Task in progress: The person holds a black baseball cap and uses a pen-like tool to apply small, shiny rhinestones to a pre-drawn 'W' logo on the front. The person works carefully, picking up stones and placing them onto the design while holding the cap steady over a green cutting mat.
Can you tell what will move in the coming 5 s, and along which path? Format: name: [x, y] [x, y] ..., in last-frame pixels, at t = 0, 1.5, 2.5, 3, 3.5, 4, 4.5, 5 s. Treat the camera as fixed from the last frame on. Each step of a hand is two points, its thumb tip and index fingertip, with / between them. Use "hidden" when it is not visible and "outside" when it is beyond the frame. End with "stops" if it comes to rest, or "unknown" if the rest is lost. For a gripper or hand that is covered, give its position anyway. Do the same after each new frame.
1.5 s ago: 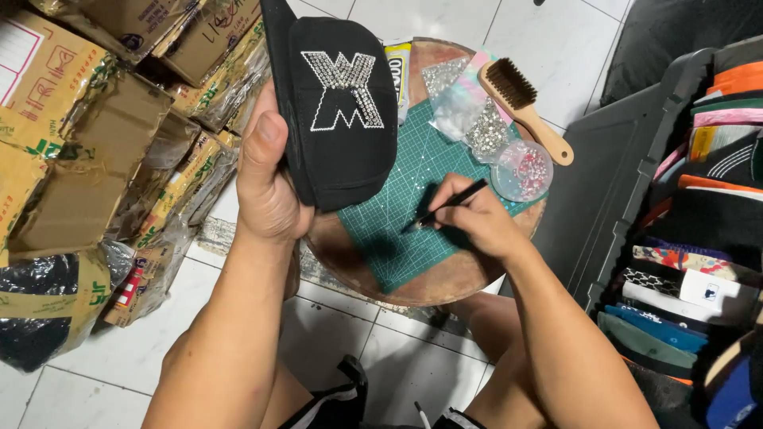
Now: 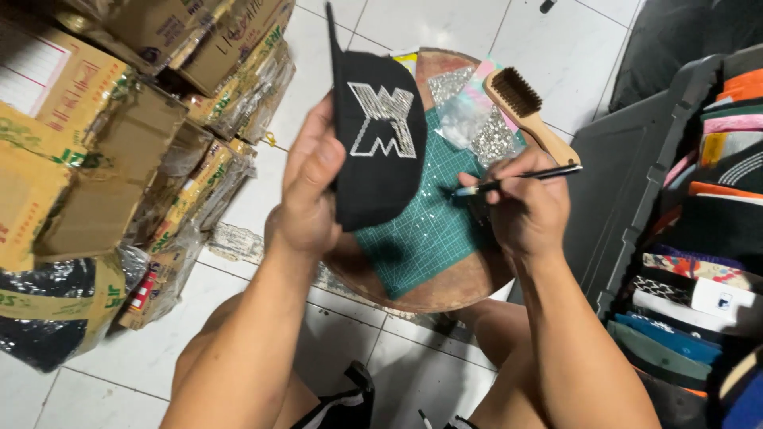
black baseball cap with rhinestone logo: [377, 137] [424, 159] [427, 159] [395, 129] [357, 117] [352, 116] [343, 114] [345, 115]
black rhinestone picker pen with blue tip: [520, 180] [512, 199] [544, 196] [593, 173] [509, 170] [452, 186] [464, 205] [477, 188]
left hand: [335, 149]/[354, 89] [404, 175]/[405, 113] [393, 174]/[405, 111] [338, 154]/[361, 83] [308, 121]/[332, 69] [297, 115]/[322, 63] [281, 116]/[321, 67] [284, 113]/[326, 68]
right hand: [502, 183]/[505, 180] [485, 189]/[492, 188] [516, 190]/[521, 184] [596, 168]/[589, 162] [488, 173]/[485, 164] [435, 189]/[429, 180] [454, 214]/[446, 210] [464, 192]/[459, 188]

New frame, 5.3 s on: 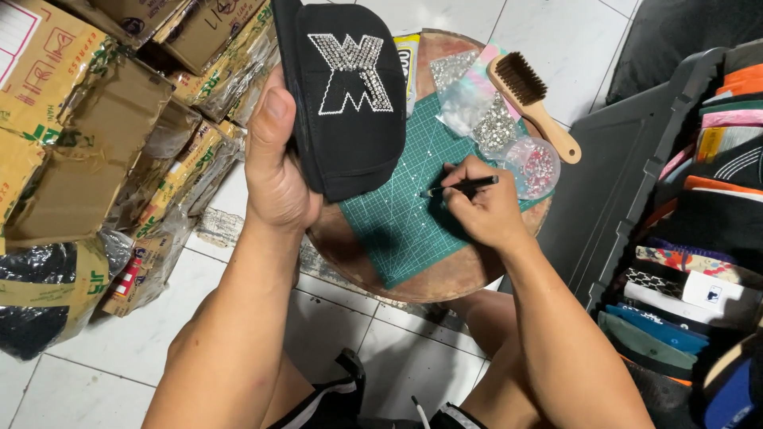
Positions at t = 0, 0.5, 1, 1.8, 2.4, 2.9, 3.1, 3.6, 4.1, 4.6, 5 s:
black baseball cap with rhinestone logo: [346, 95] [350, 97] [406, 132] [435, 147] [436, 147] [439, 145] [437, 146] [435, 146] [436, 141] [341, 91] [336, 88]
black rhinestone picker pen with blue tip: [461, 186] [458, 187] [542, 169] [532, 186] [524, 186] [532, 183] [524, 186] [530, 185] [566, 189] [506, 141] [457, 154]
left hand: [280, 93]/[324, 44] [289, 96]/[326, 45] [368, 141]/[383, 85] [423, 161]/[425, 96] [424, 162]/[422, 97] [426, 161]/[426, 97] [424, 162]/[425, 97] [417, 161]/[421, 98] [399, 160]/[413, 95] [277, 97]/[307, 38] [270, 97]/[296, 40]
right hand: [451, 189]/[446, 191] [448, 188]/[442, 189] [536, 169]/[529, 163] [504, 177]/[514, 175] [499, 175]/[506, 177] [513, 173]/[517, 175] [500, 175]/[507, 177] [508, 173]/[512, 173] [532, 175]/[539, 174] [483, 136]/[480, 130] [437, 157]/[433, 148]

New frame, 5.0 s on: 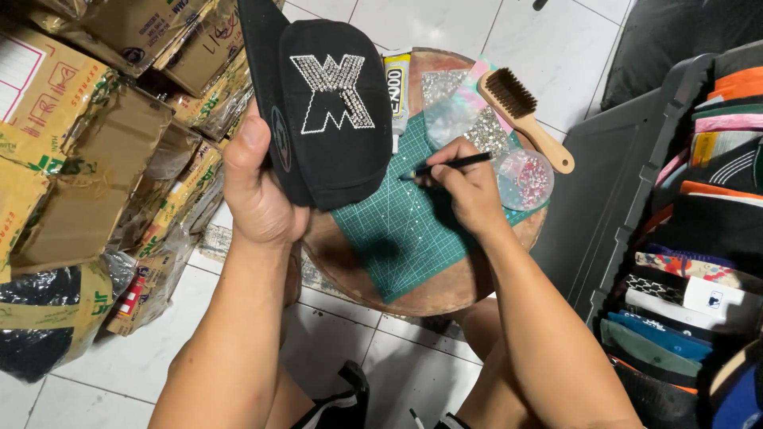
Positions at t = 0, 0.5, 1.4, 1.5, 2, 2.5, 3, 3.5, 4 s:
black baseball cap with rhinestone logo: [327, 110] [324, 110] [339, 117] [354, 126] [412, 158] stops
black rhinestone picker pen with blue tip: [451, 166] [462, 174] [486, 163] [507, 164] [525, 189] [509, 195] [504, 196] [522, 190] [508, 196]
left hand: [263, 122]/[287, 66] [257, 120]/[285, 71] [281, 130]/[321, 66] [302, 139]/[332, 81] [386, 181]/[392, 110] [398, 182]/[397, 106] [400, 185]/[397, 109] [392, 183]/[398, 108] [394, 185]/[399, 108]
right hand: [432, 170]/[427, 161] [445, 178]/[442, 169] [468, 165]/[468, 165] [490, 163]/[492, 160] [505, 182]/[508, 178] [482, 187]/[489, 184] [478, 185]/[485, 184] [500, 181]/[504, 178] [483, 185]/[487, 185]

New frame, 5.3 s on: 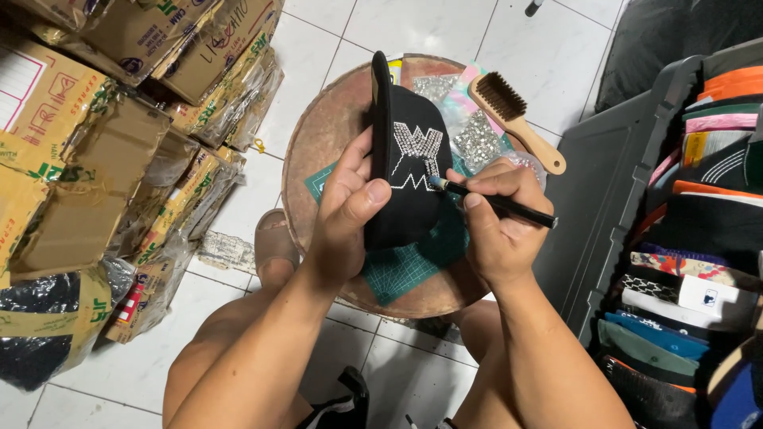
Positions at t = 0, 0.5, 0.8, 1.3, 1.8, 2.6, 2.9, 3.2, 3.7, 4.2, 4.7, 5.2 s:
black baseball cap with rhinestone logo: [409, 163] [342, 130] [335, 128] [316, 122] [307, 120] [314, 122] [312, 123] [313, 124] [312, 123] [314, 124] stops
black rhinestone picker pen with blue tip: [494, 201] [561, 162] [500, 180] [441, 226] [508, 180] [463, 197] [454, 208] [456, 200] [467, 199] [456, 202] [449, 200] [440, 209]
small thread snips: hidden [474, 230] [472, 222] [468, 211] [464, 200] hidden hidden hidden hidden hidden hidden [476, 204]
left hand: [385, 186]/[391, 116] [295, 143]/[317, 84] [285, 136]/[310, 79] [251, 127]/[292, 84] [241, 126]/[279, 84] [248, 127]/[290, 86] [244, 127]/[286, 84] [248, 131]/[290, 83] [248, 127]/[292, 84] [249, 128]/[289, 79] [253, 129]/[296, 81] [257, 127]/[299, 84]
right hand: [468, 191]/[474, 190] [548, 155]/[547, 154] [484, 181]/[483, 176] [428, 225]/[427, 221] [501, 173]/[501, 170] [449, 199]/[449, 196] [442, 216]/[438, 212] [444, 203]/[444, 200] [456, 202]/[457, 198] [441, 205]/[442, 201] [436, 200]/[436, 197] [426, 209]/[427, 207]

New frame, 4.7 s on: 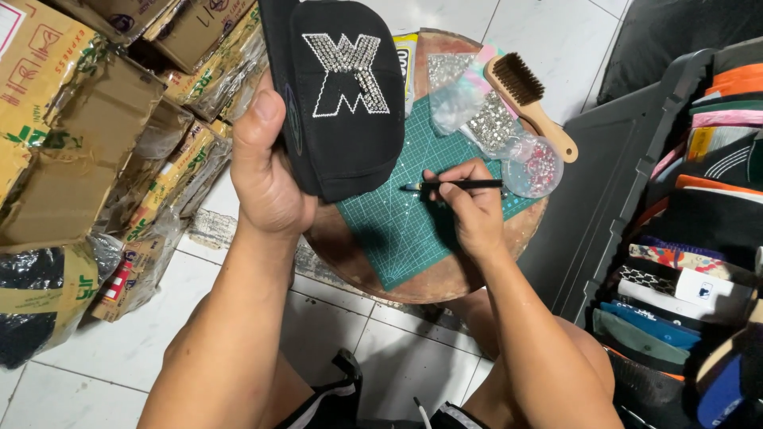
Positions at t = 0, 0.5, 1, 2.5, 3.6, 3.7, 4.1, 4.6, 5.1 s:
black baseball cap with rhinestone logo: [340, 95] [341, 95] [338, 94] [335, 95] [344, 98] [344, 98] [384, 117] [433, 146] [437, 146]
black rhinestone picker pen with blue tip: [459, 185] [449, 193] [480, 186] [457, 196] [449, 203] [449, 203] [530, 183] [544, 184] [529, 190]
left hand: [272, 94]/[318, 45] [276, 93]/[321, 48] [270, 92]/[319, 54] [266, 94]/[312, 48] [281, 100]/[324, 46] [284, 101]/[326, 48] [340, 131]/[362, 69] [412, 175]/[421, 90] [421, 176]/[427, 90]
right hand: [445, 184]/[445, 181] [435, 193]/[435, 191] [467, 185]/[469, 182] [441, 193]/[441, 196] [435, 202]/[432, 205] [435, 201]/[432, 207] [524, 184]/[522, 185] [526, 178]/[532, 175] [506, 178]/[513, 179]

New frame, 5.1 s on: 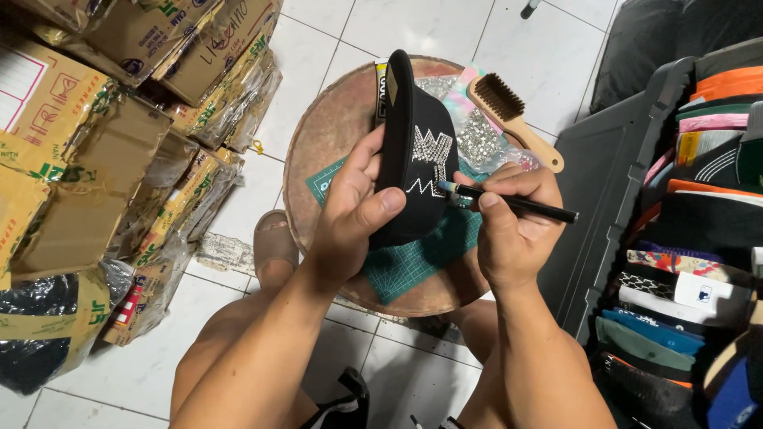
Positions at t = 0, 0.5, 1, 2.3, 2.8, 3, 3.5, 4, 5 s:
black baseball cap with rhinestone logo: [416, 164] [417, 163] [418, 163] [414, 169] [412, 168] [413, 168] [413, 169] [415, 169] [301, 112]
black rhinestone picker pen with blue tip: [508, 201] [504, 202] [512, 206] [511, 209] [491, 215] [492, 215] [522, 177] [504, 168] [485, 199]
left hand: [400, 193]/[406, 113] [403, 193]/[403, 114] [400, 191]/[404, 113] [379, 180]/[400, 117] [384, 182]/[399, 118] [385, 182]/[399, 115] [372, 184]/[397, 119] [386, 193]/[407, 118] [235, 128]/[276, 73]
right hand: [485, 191]/[493, 192] [481, 190]/[488, 191] [490, 196]/[497, 196] [490, 201]/[500, 200] [466, 204]/[471, 201] [466, 203]/[471, 201] [474, 174]/[504, 156] [439, 178]/[489, 149] [467, 193]/[451, 187]

